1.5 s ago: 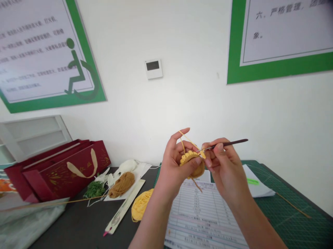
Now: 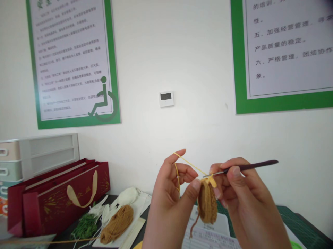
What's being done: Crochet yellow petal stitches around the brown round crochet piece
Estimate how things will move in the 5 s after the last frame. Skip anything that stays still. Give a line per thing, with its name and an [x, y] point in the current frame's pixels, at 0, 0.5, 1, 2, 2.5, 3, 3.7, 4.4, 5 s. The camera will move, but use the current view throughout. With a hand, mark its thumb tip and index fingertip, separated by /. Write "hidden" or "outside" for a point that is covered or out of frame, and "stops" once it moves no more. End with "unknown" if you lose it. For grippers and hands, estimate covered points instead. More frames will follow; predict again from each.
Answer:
dark-handled crochet hook: [241, 168] [242, 168] [227, 169] [235, 166] [239, 165] [246, 166] [256, 170] [266, 202] [242, 219]
brown round crochet piece with yellow petals: [207, 201] [198, 193] [200, 201] [193, 195] [191, 195] [193, 196] [192, 197] [191, 196] [201, 199]
left hand: [200, 176]/[185, 152] [204, 188]/[185, 151] [205, 177]/[188, 152] [207, 184]/[181, 152] [201, 183]/[184, 156] [202, 184]/[186, 155] [202, 185]/[186, 156] [202, 184]/[187, 156] [210, 186]/[181, 151]
right hand: [231, 167]/[224, 173] [232, 166]/[225, 173] [227, 164]/[216, 173] [221, 164]/[217, 170] [226, 166]/[221, 169] [229, 167]/[225, 169] [233, 174]/[229, 176] [225, 191]/[219, 190] [214, 194]/[215, 192]

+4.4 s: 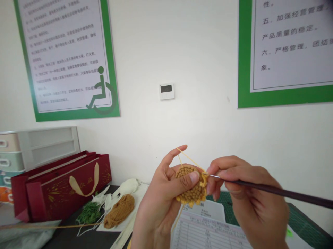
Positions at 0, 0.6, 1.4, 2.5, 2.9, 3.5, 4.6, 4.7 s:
dark-handled crochet hook: [268, 190] [242, 206] [226, 161] [270, 196] [279, 190] [249, 168] [271, 170] [274, 170]
brown round crochet piece with yellow petals: [191, 185] [201, 187] [194, 182] [201, 205] [198, 205] [199, 190] [198, 184] [198, 184]
yellow working yarn strand: [191, 160] [192, 155] [185, 157] [188, 165] [189, 164] [184, 157] stops
left hand: [203, 174]/[187, 148] [212, 175]/[181, 143] [215, 174]/[171, 137] [224, 193]/[174, 139] [218, 194]/[172, 135] [212, 175]/[172, 136] [207, 179]/[168, 138] [207, 179]/[169, 138]
right hand: [226, 180]/[220, 179] [214, 183]/[217, 180] [220, 154]/[219, 178] [242, 193]/[235, 190] [264, 183]/[253, 188] [233, 167]/[224, 168] [246, 169]/[237, 172] [247, 171]/[237, 172]

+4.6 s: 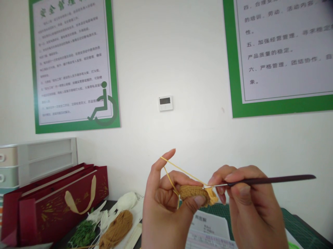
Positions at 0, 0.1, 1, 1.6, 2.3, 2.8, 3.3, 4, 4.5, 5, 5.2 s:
dark-handled crochet hook: [258, 181] [260, 181] [251, 214] [236, 177] [224, 182] [233, 182] [242, 191] [259, 182] [241, 226] [228, 219] [261, 215]
brown round crochet piece with yellow petals: [197, 196] [197, 196] [202, 206] [200, 203] [193, 206] [199, 224] [194, 204] [199, 199] [199, 199] [200, 199] [199, 202]
yellow working yarn strand: [182, 170] [182, 170] [185, 173] [182, 173] [177, 174] [188, 182] [179, 172] [181, 173] [180, 173] [179, 173] [177, 174]
left hand: [204, 191]/[168, 151] [204, 191]/[168, 151] [212, 195]/[169, 154] [210, 196]/[166, 148] [210, 191]/[162, 148] [222, 220]/[175, 149] [210, 192]/[169, 150] [207, 192]/[167, 151] [208, 190]/[167, 152] [214, 191]/[162, 152] [210, 190]/[154, 149]
right hand: [238, 181]/[230, 183] [239, 182]/[230, 183] [214, 197]/[220, 201] [230, 173]/[220, 185] [223, 181]/[215, 186] [238, 178]/[227, 191] [214, 188]/[211, 188] [241, 184]/[232, 185] [225, 205]/[220, 206] [215, 197]/[213, 208] [233, 201]/[229, 197]

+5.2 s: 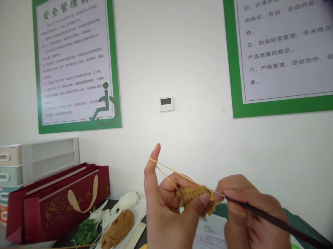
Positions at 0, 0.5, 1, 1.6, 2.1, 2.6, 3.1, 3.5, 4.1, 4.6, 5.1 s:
dark-handled crochet hook: [258, 212] [220, 176] [233, 185] [243, 194] [250, 195] [246, 193] [239, 193] [230, 183] [218, 178] [216, 173] [214, 171]
brown round crochet piece with yellow petals: [198, 201] [200, 201] [211, 214] [206, 214] [210, 217] [209, 215] [206, 214] [205, 217] [201, 207] [195, 195] [198, 193]
yellow working yarn strand: [177, 173] [186, 173] [184, 173] [185, 172] [188, 173] [190, 174] [184, 177] [183, 180] [184, 175] [179, 166] [185, 166]
left hand: [209, 189]/[155, 149] [209, 194]/[175, 150] [209, 192]/[177, 150] [210, 190]/[178, 151] [218, 205]/[180, 150] [214, 190]/[183, 154] [220, 205]/[170, 150] [220, 212]/[167, 148] [215, 196]/[173, 149] [206, 187]/[175, 150] [203, 187]/[183, 154]
right hand: [231, 199]/[228, 195] [218, 170]/[212, 186] [225, 190]/[218, 189] [218, 193]/[214, 190] [228, 195]/[226, 199] [221, 189]/[228, 202] [229, 194]/[223, 204] [231, 184]/[228, 194] [216, 169]/[214, 184] [203, 172]/[205, 176] [207, 167]/[206, 171]

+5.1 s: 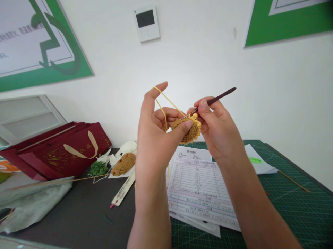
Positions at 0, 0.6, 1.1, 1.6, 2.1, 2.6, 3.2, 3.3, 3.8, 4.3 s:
dark-handled crochet hook: [209, 103] [212, 104] [225, 106] [223, 99] [237, 94] [227, 97] [224, 96] [230, 95] [312, 83] hidden
brown round crochet piece with yellow petals: [186, 129] [190, 128] [194, 129] [193, 126] [195, 123] [191, 122] [190, 123] [189, 123] [188, 122] [192, 125]
yellow working yarn strand: [170, 101] [169, 102] [168, 98] [163, 92] [159, 92] [151, 93] [157, 94] [158, 94] [160, 96] [162, 96]
left hand: [193, 123]/[167, 86] [201, 119]/[167, 88] [214, 102]/[168, 83] [205, 113]/[158, 74] [198, 118]/[145, 68] [197, 118]/[128, 66] [192, 118]/[141, 68] [193, 117]/[143, 67] [192, 118]/[143, 68] [195, 118]/[145, 68]
right hand: [200, 99]/[198, 106] [196, 103]/[197, 108] [193, 107]/[200, 111] [200, 102]/[203, 101] [211, 94]/[207, 101] [209, 97]/[202, 106] [219, 88]/[205, 102] [222, 89]/[208, 103] [258, 83]/[242, 98] [256, 96]/[262, 95]

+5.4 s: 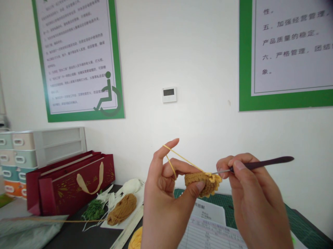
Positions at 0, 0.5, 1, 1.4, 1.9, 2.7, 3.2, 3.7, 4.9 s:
dark-handled crochet hook: [252, 166] [218, 164] [222, 167] [225, 171] [225, 164] [236, 161] [232, 164] [239, 170] [241, 177]
brown round crochet piece with yellow petals: [202, 185] [209, 187] [206, 188] [203, 185] [208, 181] [221, 175] [216, 181] [215, 187] [205, 188]
yellow working yarn strand: [184, 159] [182, 159] [185, 158] [174, 157] [184, 158] [199, 151] [194, 153] [197, 158] [193, 157]
left hand: [203, 179]/[175, 142] [208, 181]/[167, 137] [208, 183]/[174, 138] [211, 182]/[156, 135] [186, 162]/[173, 141] [193, 159]/[193, 151] [220, 178]/[185, 137] [228, 182]/[199, 148] [211, 176]/[198, 153]
right hand: [234, 159]/[230, 169] [216, 161]/[213, 168] unknown

